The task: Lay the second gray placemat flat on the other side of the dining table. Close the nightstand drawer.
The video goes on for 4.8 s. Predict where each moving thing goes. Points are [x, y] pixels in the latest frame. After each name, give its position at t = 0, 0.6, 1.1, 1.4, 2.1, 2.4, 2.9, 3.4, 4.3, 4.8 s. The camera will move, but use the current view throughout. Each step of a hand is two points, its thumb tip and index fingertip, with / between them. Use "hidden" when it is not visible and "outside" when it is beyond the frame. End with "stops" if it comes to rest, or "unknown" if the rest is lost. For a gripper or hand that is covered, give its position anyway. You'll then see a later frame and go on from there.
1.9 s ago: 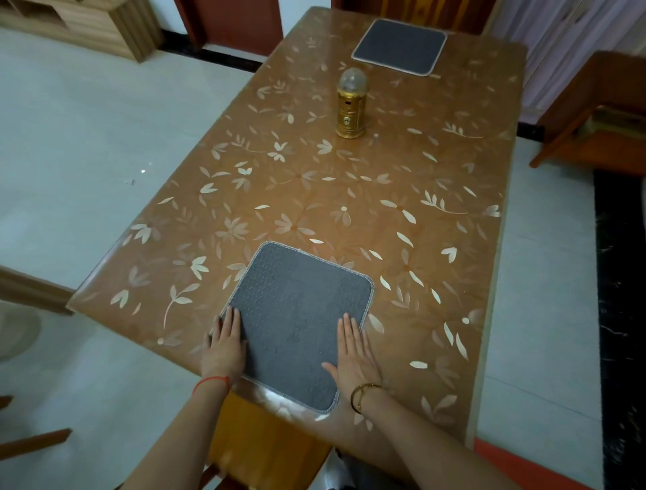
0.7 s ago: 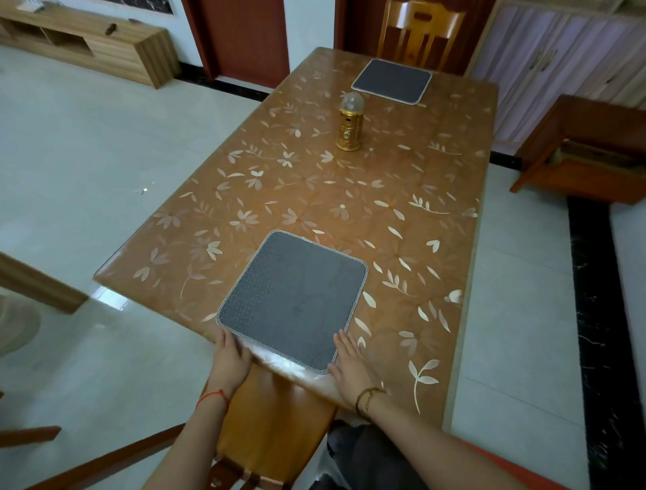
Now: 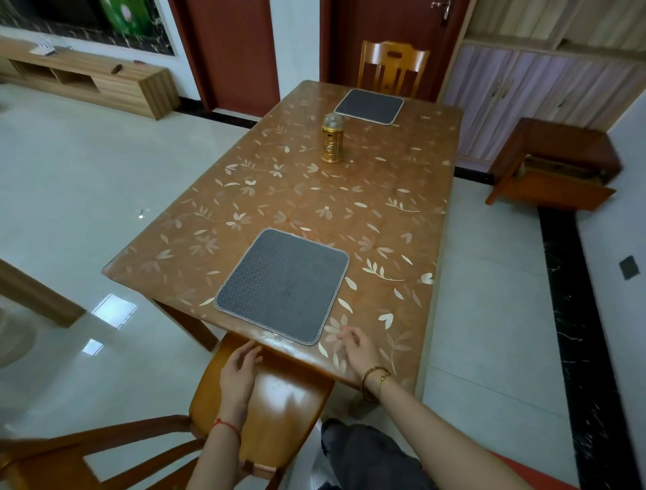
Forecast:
left hand: [255, 352]/[258, 343] [263, 362]/[267, 350] outside outside outside outside outside outside [47, 62]/[61, 65] [128, 38]/[139, 40]
right hand: [341, 331]/[335, 335] [374, 350]/[365, 355] [301, 429]/[285, 427] outside outside outside outside outside [121, 87]/[120, 87] [181, 61]/[182, 65]

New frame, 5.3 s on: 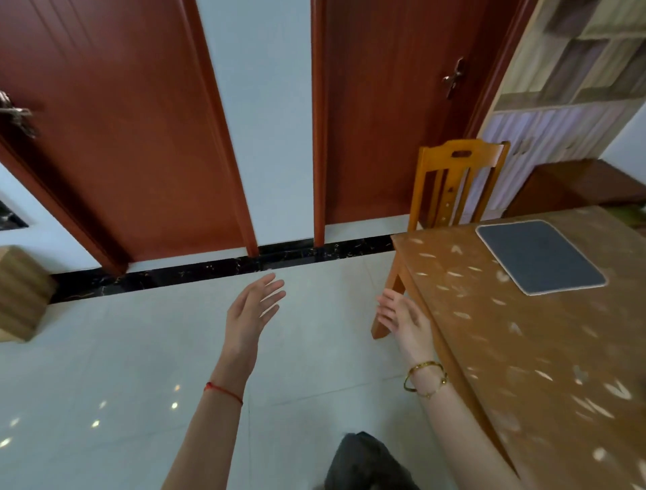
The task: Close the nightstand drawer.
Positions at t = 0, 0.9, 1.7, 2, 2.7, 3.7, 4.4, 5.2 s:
left hand: [261, 283]/[276, 276] [333, 125]/[340, 126] [397, 77]/[403, 80] [431, 72]/[437, 75] [516, 77]/[522, 82] [596, 83]/[601, 88] outside outside
right hand: [396, 296]/[381, 294] [396, 143]/[391, 146] [433, 97]/[431, 99] [460, 92]/[458, 94] [524, 99]/[525, 101] [627, 102]/[622, 103] outside outside

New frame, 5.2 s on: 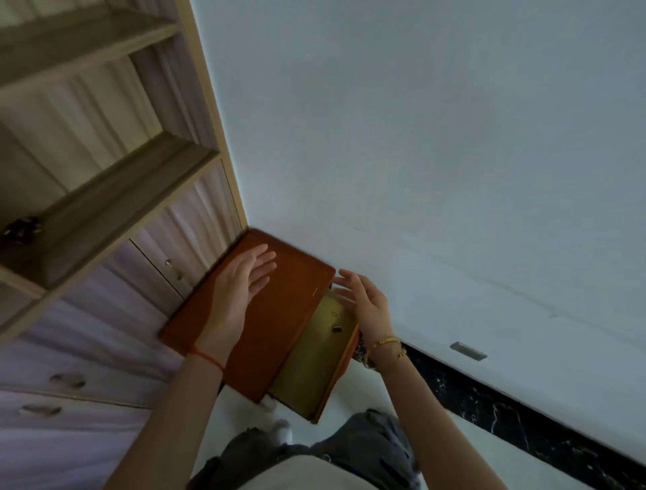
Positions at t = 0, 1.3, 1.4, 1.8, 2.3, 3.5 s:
wooden nightstand drawer: [318, 356] [318, 356] [318, 356] [318, 356] [324, 345] [304, 337]
left hand: [253, 253]/[268, 245] [345, 396]/[340, 384] [346, 395]/[347, 386] [354, 399]/[355, 396] [344, 392]/[342, 390] [305, 362]/[285, 369]
right hand: [353, 276]/[339, 274] [409, 319]/[396, 327] [403, 325]/[393, 334] [379, 345]/[377, 354] [360, 342]/[360, 346] [317, 322]/[313, 323]

